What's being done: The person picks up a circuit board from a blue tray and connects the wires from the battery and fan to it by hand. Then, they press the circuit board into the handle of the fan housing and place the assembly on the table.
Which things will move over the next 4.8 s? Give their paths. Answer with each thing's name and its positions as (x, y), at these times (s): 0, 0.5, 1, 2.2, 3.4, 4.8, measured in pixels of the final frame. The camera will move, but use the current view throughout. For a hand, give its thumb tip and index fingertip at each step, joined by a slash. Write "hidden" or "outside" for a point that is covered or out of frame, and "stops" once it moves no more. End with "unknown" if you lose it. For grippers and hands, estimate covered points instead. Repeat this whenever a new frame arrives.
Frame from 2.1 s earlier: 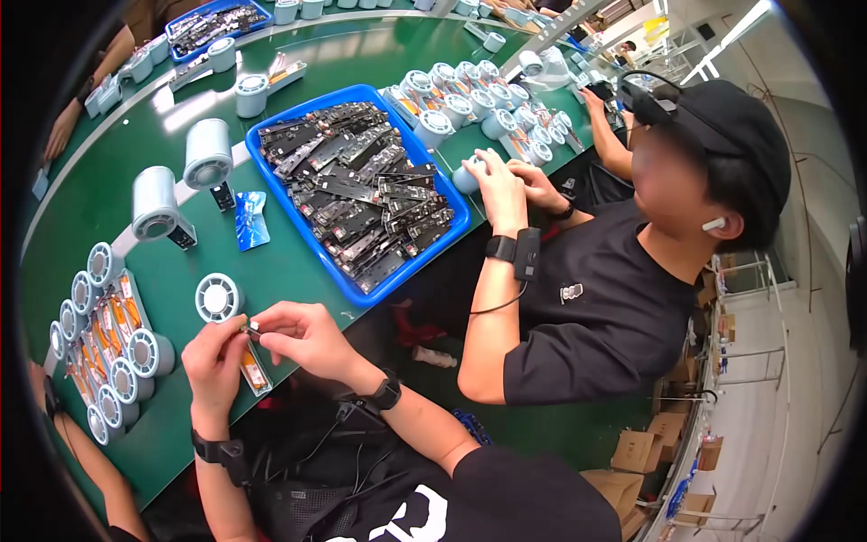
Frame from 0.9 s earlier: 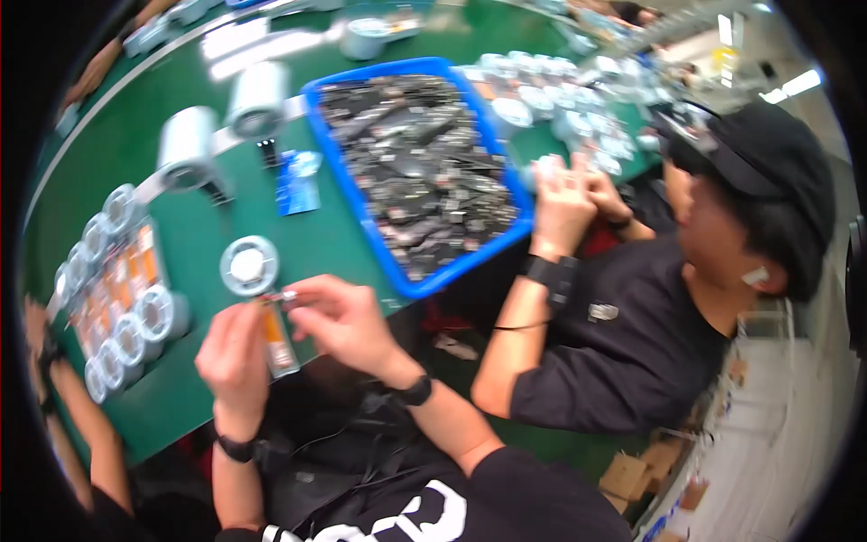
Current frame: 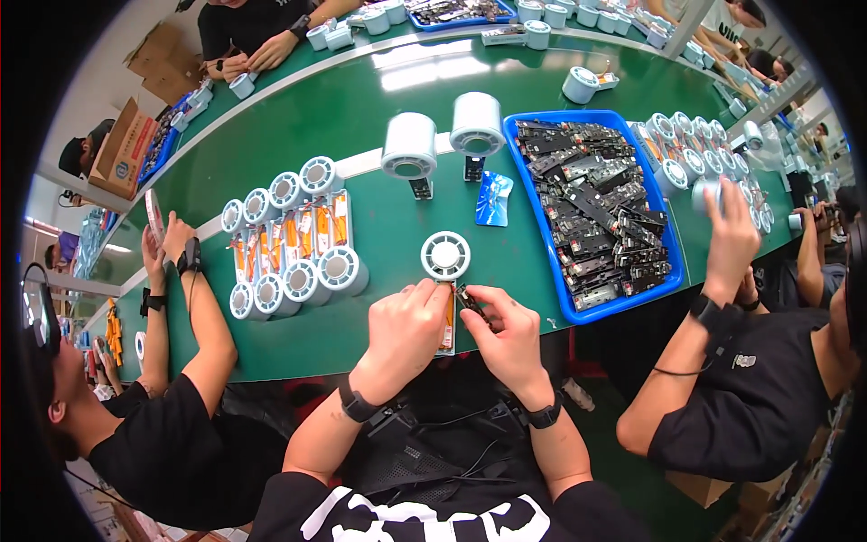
black circuit board: (470, 302) (472, 301) (459, 300) hidden (463, 305) (459, 326)
left hand: (442, 303)/(441, 292) (440, 282)/(423, 279) (448, 281)/(427, 273) (445, 273)/(426, 236) (445, 300)/(437, 267) (451, 318)/(425, 286)
right hand: (465, 312)/(470, 288) (465, 309)/(469, 287) (467, 310)/(464, 293) (462, 310)/(457, 286) (461, 300)/(466, 279) (466, 361)/(467, 333)

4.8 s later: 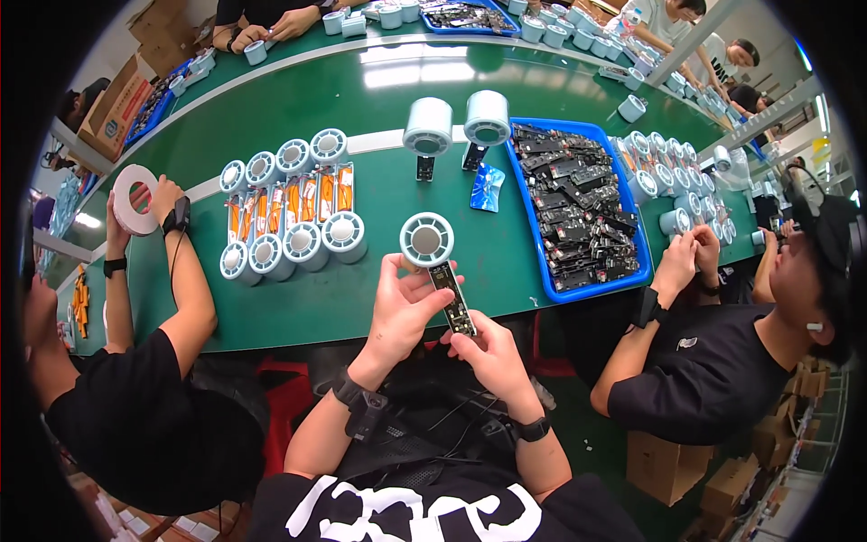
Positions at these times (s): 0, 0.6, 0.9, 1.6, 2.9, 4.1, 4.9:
light blue handheld fan housing: (433, 257) (443, 264) (462, 266) (515, 68) (594, 88) stops
black circuit board: (451, 298) (457, 300) (467, 305) (520, 79) (603, 105) stops
left hand: (444, 291)/(420, 259) (454, 296)/(435, 264) (461, 292)/(444, 262) (454, 270)/(430, 278) (465, 271)/(440, 281) (464, 266)/(439, 272) (398, 267)/(382, 251)
right hand: (454, 334)/(455, 308) (458, 328)/(456, 308) (469, 331)/(461, 319) (518, 88)/(525, 97) (678, 495)/outside (655, 466)/outside (516, 422)/(485, 433)

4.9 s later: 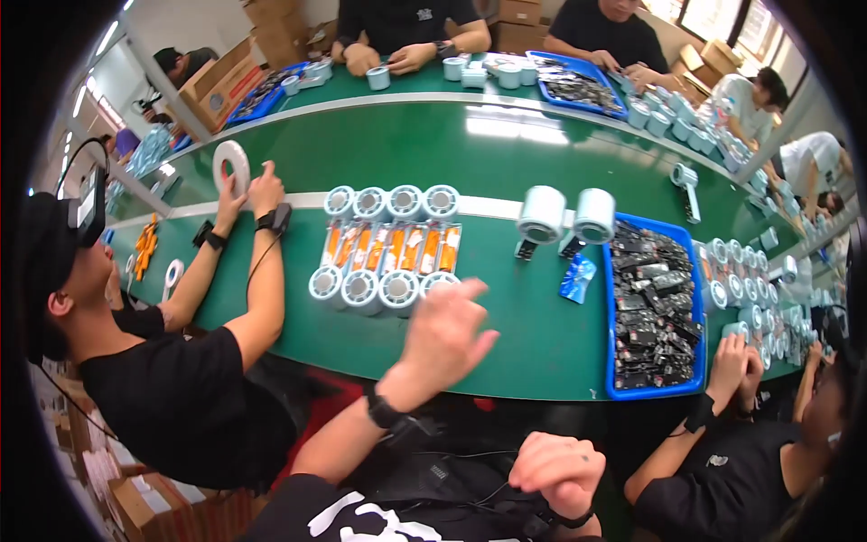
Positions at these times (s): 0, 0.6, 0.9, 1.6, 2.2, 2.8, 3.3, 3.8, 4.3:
light blue handheld fan housing: (442, 278) (484, 353) (475, 362) (519, 404) (513, 412) (508, 420) (527, 325) (537, 325) (537, 325)
black circuit board: hidden hidden hidden (649, 340) (598, 444) (586, 446) (562, 446) (540, 416) (488, 381)
left hand: (487, 332)/(478, 315) (452, 375)/(481, 359) (447, 346)/(465, 332) (489, 409)/(513, 382) (496, 433)/(506, 418) (487, 427)/(511, 410) (511, 303)/(533, 293) (514, 318)/(514, 290) (502, 399)/(506, 372)
right hand: (562, 498)/(527, 501) (617, 370)/(625, 355) (628, 343)/(631, 330) (638, 343)/(646, 333) (597, 444)/(619, 440) (586, 444)/(606, 443) (570, 434)/(586, 432) (539, 411)/(555, 405) (543, 372)/(548, 372)

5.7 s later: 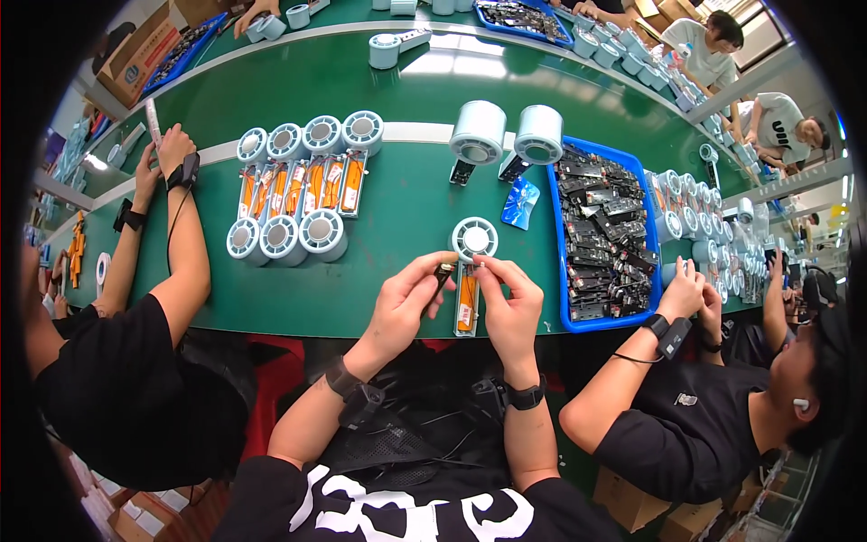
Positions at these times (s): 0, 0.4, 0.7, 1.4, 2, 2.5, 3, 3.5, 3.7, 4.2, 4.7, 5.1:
black circuit board: (442, 275) (445, 268) (444, 274) (455, 279) (453, 281) (443, 284) (448, 285) (471, 312) (483, 331) (504, 320) (499, 323) (493, 317)
left hand: (434, 279)/(447, 252) (440, 281)/(449, 248) (445, 286)/(452, 254) (450, 291)/(462, 260) (452, 293)/(465, 263) (442, 295)/(459, 266) (446, 295)/(460, 267) (454, 312)/(473, 280) (457, 335)/(491, 308) (464, 315)/(476, 304) (458, 310)/(467, 303) (472, 296)/(477, 285)
right hand: (482, 270)/(478, 265) (465, 269)/(468, 263) (461, 272)/(465, 270) (472, 279)/(476, 271) (470, 280)/(473, 275) (464, 280)/(467, 275) (466, 280)/(470, 275) (474, 323)/(485, 300) (474, 324)/(494, 294) (499, 324)/(508, 290) (493, 328)/(501, 295) (484, 328)/(496, 293)

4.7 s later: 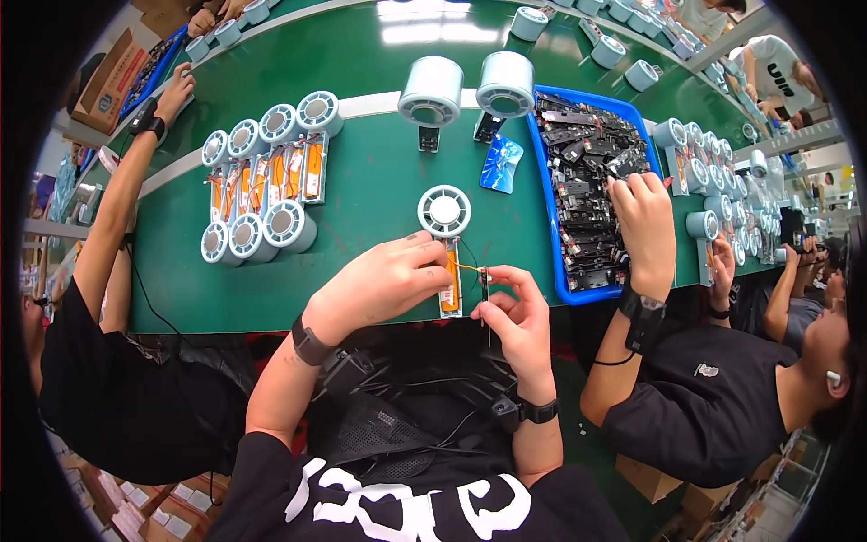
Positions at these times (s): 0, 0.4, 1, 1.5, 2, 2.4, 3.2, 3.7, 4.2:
black circuit board: (486, 301) (479, 294) (484, 293) (484, 288) (485, 285) (490, 281) (486, 285) (498, 280) (489, 272)
left hand: (439, 290)/(447, 283) (452, 274)/(455, 262) (456, 278)/(449, 266) (449, 275)/(445, 259) (455, 279)/(455, 267) (460, 274)/(455, 266) (461, 290)/(455, 281) (449, 266)/(446, 256) (450, 253)/(446, 241)

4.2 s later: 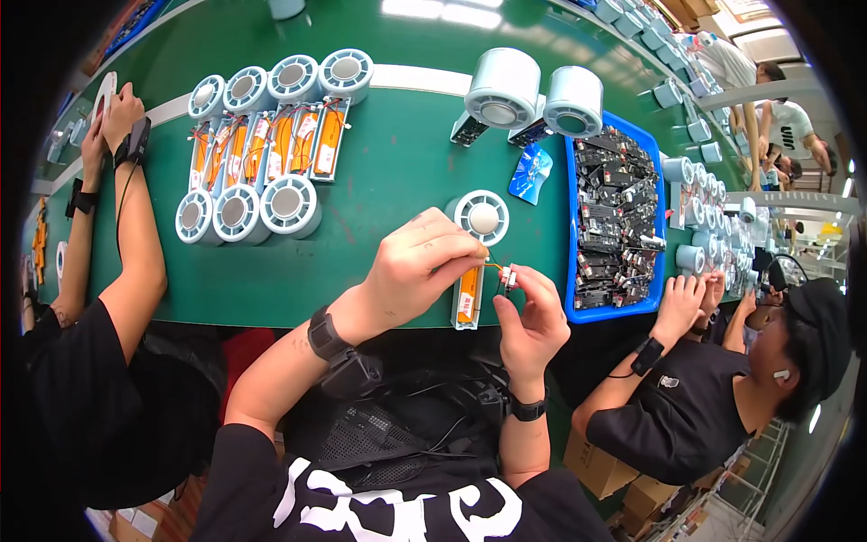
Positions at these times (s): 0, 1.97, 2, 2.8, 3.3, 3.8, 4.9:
black circuit board: (505, 283) (498, 288) (497, 289) (507, 246) (495, 255) (497, 263) (492, 281)
left hand: (475, 261)/(477, 249) (480, 279)/(489, 264) (480, 279)/(491, 266) (477, 285)/(467, 267) (455, 273)/(457, 261) (458, 275)/(470, 265) (469, 274)/(469, 269)
right hand: (494, 299)/(516, 273) (487, 310)/(499, 272) (487, 311)/(498, 272) (500, 263)/(504, 230) (475, 262)/(490, 234) (471, 269)/(486, 245) (488, 293)/(496, 262)

